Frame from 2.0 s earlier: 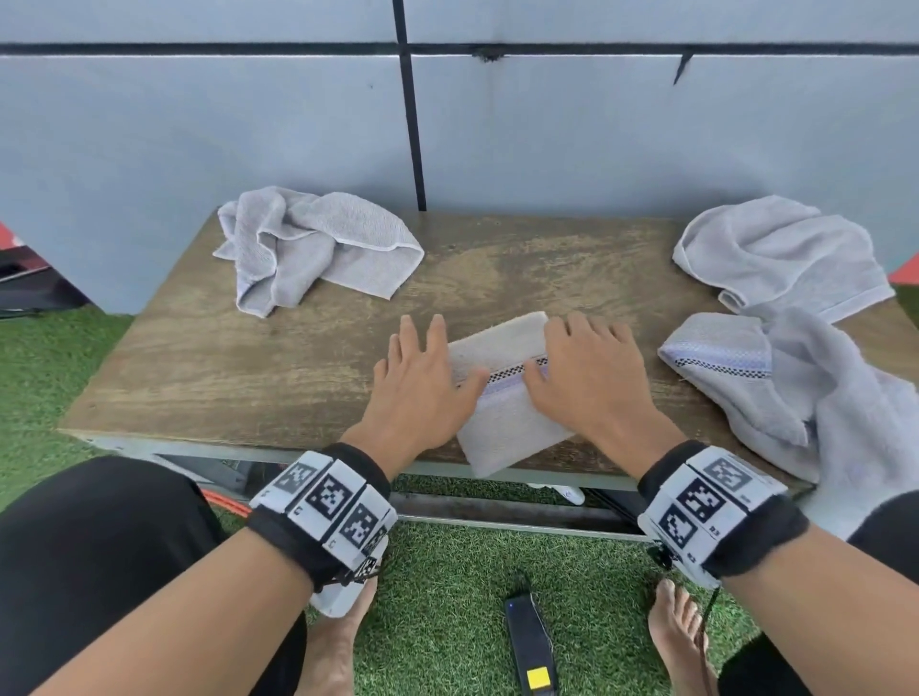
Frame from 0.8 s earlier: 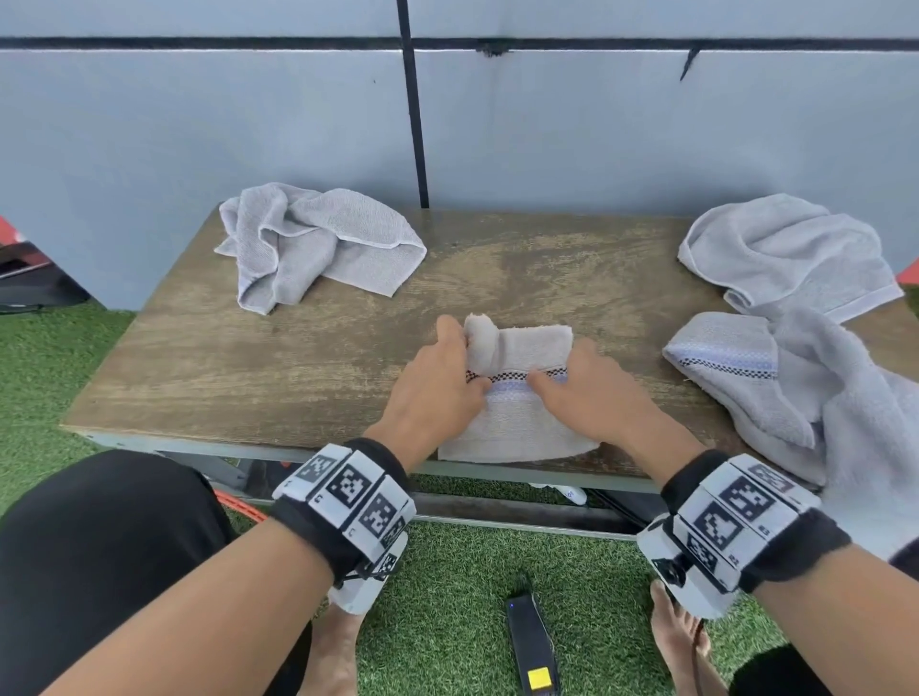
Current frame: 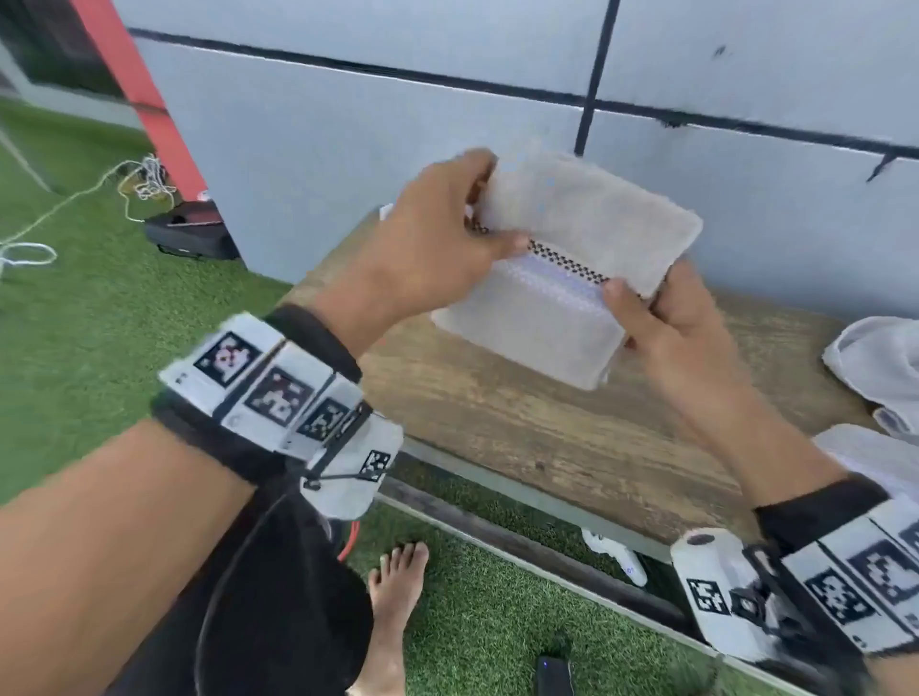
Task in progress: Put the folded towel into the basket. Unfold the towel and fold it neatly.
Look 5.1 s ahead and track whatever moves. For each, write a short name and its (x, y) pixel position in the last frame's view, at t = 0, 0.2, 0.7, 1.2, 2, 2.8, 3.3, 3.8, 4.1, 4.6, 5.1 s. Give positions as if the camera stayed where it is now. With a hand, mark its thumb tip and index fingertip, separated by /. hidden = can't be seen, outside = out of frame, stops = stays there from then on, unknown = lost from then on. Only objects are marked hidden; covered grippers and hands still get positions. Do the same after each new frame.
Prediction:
light grey towel with checkered stripe: (563, 267) (417, 143) (90, 355) (203, 528) (242, 544) (250, 537) (247, 541) (247, 541) (247, 541) hidden hidden
light grey towel with checkered stripe: (503, 269) (503, 269) (503, 269) (503, 269) (503, 269) (503, 269) (503, 269) (503, 269) (503, 269) (444, 228) (518, 221)
left hand: (519, 228)/(492, 195) (362, 119)/(335, 70) (6, 365)/outside (169, 552)/(155, 520) (221, 567)/(227, 546) (240, 556)/(245, 557) (198, 465)/(206, 473) (217, 323)/(225, 333) (364, 307)/(367, 305) (415, 284)/(403, 290) (451, 198)/(471, 197)
right hand: (596, 268)/(607, 232) (491, 184)/(500, 122) (165, 321)/(126, 270) (212, 495)/(218, 473) (269, 510)/(248, 510) (258, 530)/(259, 518) (188, 449)/(205, 452) (253, 350)/(276, 355) (400, 331)/(410, 321) (431, 313)/(445, 262) (583, 297)/(631, 243)

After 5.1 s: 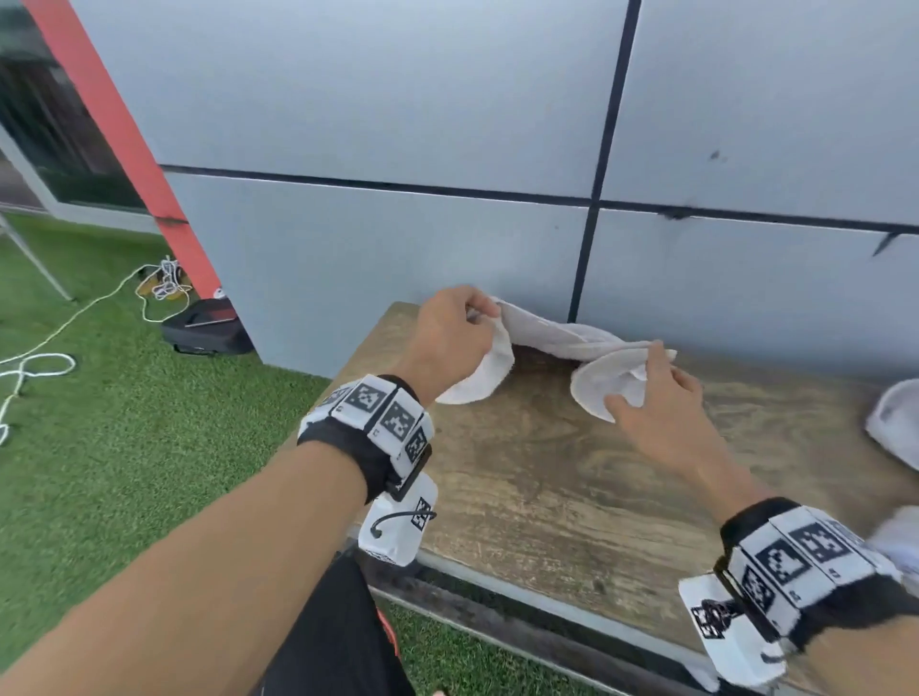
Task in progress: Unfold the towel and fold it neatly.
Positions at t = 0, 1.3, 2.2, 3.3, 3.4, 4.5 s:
light grey towel with checkered stripe: (553, 342) (669, 434) (643, 475) (658, 295) (659, 304) (677, 292)
left hand: (480, 318)/(499, 315) (739, 447)/(759, 473) (616, 442)/(584, 452) (645, 242)/(618, 256) (633, 230)/(612, 254) (648, 192)/(644, 210)
right hand: (619, 398)/(658, 339) (852, 470)/(855, 464) (802, 493)/(819, 521) (836, 234)/(813, 238) (827, 230)/(822, 245) (894, 246)/(878, 263)

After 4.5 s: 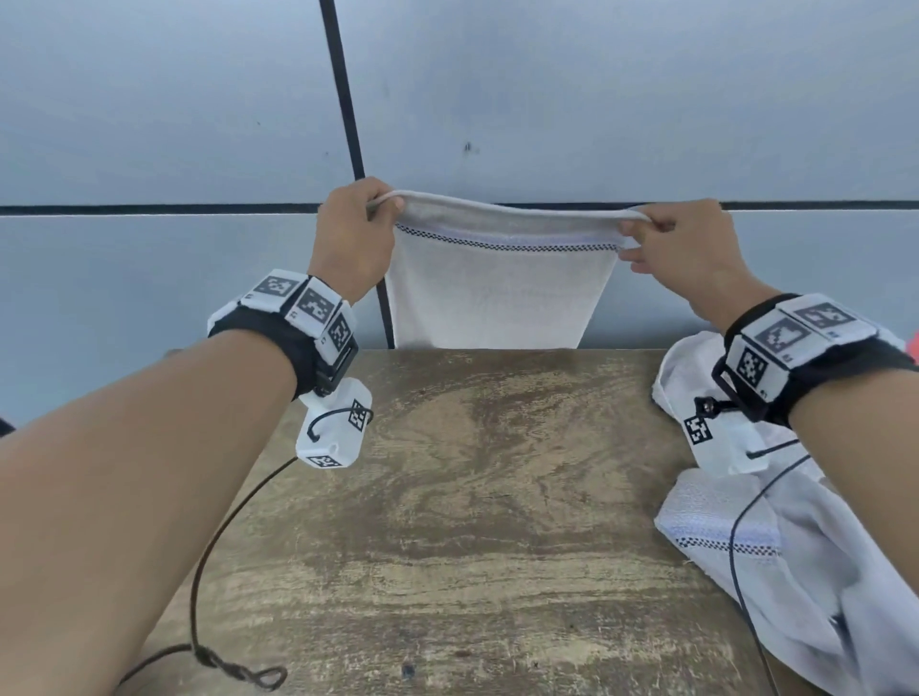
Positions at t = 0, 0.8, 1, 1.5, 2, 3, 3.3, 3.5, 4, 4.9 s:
light grey towel with checkered stripe: (500, 280) (487, 409) (488, 438) (521, 465) (512, 583) (494, 501) (490, 550) (490, 577) (488, 496) (488, 516)
left hand: (393, 197)/(396, 217) (345, 438)/(356, 447) (332, 471)/(357, 485) (362, 471)/(344, 503) (327, 603)/(345, 613) (388, 483)/(385, 486) (361, 520)/(339, 546) (350, 464)/(337, 495) (380, 370)/(378, 386) (358, 432)/(361, 435)
right hand: (631, 230)/(623, 248) (625, 456)/(636, 467) (640, 485)/(668, 518) (724, 502)/(741, 544) (691, 612)/(662, 653) (610, 488)/(626, 514) (619, 518)/(651, 546) (633, 474)/(670, 511) (587, 366)/(591, 379) (596, 411)/(591, 414)

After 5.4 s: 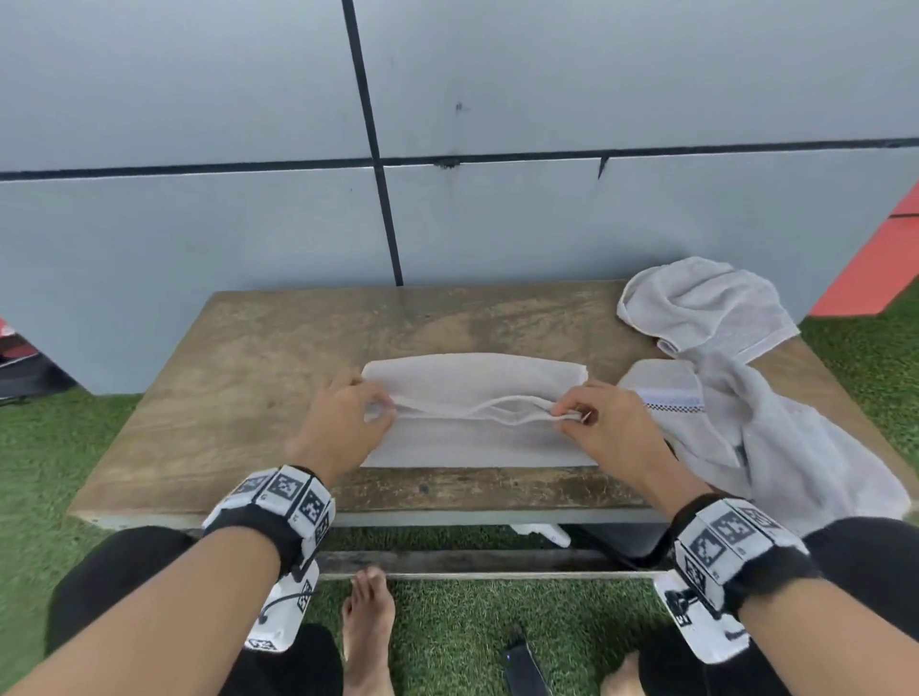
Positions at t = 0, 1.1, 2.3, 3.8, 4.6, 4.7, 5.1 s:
light grey towel with checkered stripe: (474, 409) (476, 404) (484, 409) (493, 409) (514, 434) (515, 437) (501, 440)
left hand: (392, 411)/(393, 411) (537, 448)/(539, 443) (559, 447)/(557, 438) (543, 438)/(541, 432) (427, 414)/(434, 404) (430, 429)/(436, 420) (414, 480)/(403, 465)
right hand: (558, 424)/(554, 419) (560, 443)/(559, 426) (561, 454)/(570, 437) (583, 432)/(580, 422) (618, 388)/(617, 387) (617, 395)/(613, 396) (606, 406)/(604, 407)

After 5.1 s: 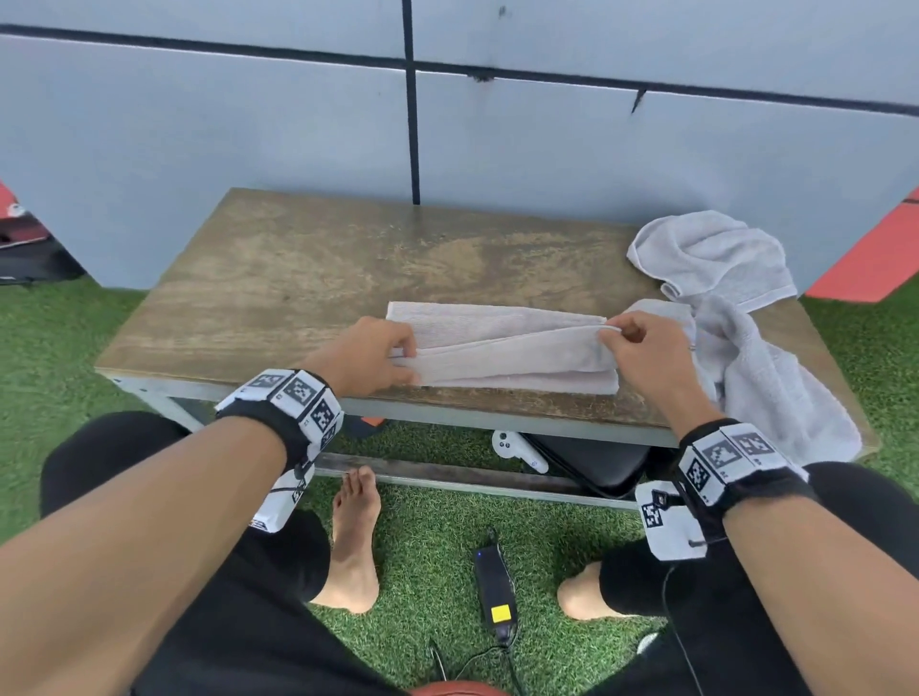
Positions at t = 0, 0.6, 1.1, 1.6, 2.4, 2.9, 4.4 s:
light grey towel with checkered stripe: (503, 349) (498, 349) (507, 284) (526, 171) (517, 126) (475, 273) (469, 356)
left hand: (418, 375)/(409, 361) (398, 346)/(377, 364) (382, 186)/(380, 190) (377, 66)/(383, 69) outside (340, 279)/(341, 276) (373, 298)/(368, 300)
right hand: (605, 329)/(602, 330) (606, 337)/(604, 339) (658, 176)/(658, 176) (701, 64)/(698, 62) outside (619, 278)/(620, 279) (565, 317)/(570, 312)

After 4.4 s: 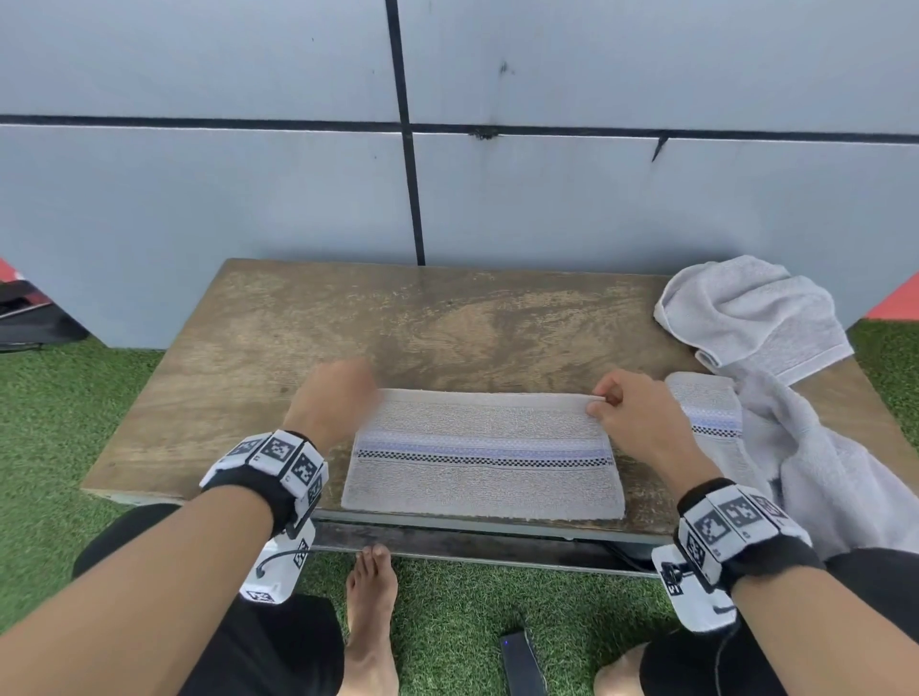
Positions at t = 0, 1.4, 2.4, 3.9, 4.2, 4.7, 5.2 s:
light grey towel with checkered stripe: (484, 453) (492, 405) (496, 412) (493, 406) (498, 408) (493, 409) (486, 411)
left hand: (376, 391)/(371, 395) (366, 353)/(365, 354) (381, 423)/(349, 440) (494, 402)/(490, 362) (473, 402)/(457, 357) (444, 400)/(427, 358) (418, 404)/(403, 369)
right hand: (590, 402)/(595, 396) (625, 361)/(615, 363) (624, 440)/(648, 469) (518, 407)/(531, 366) (558, 402)/(571, 366) (565, 402)/(578, 369) (562, 410)/(567, 386)

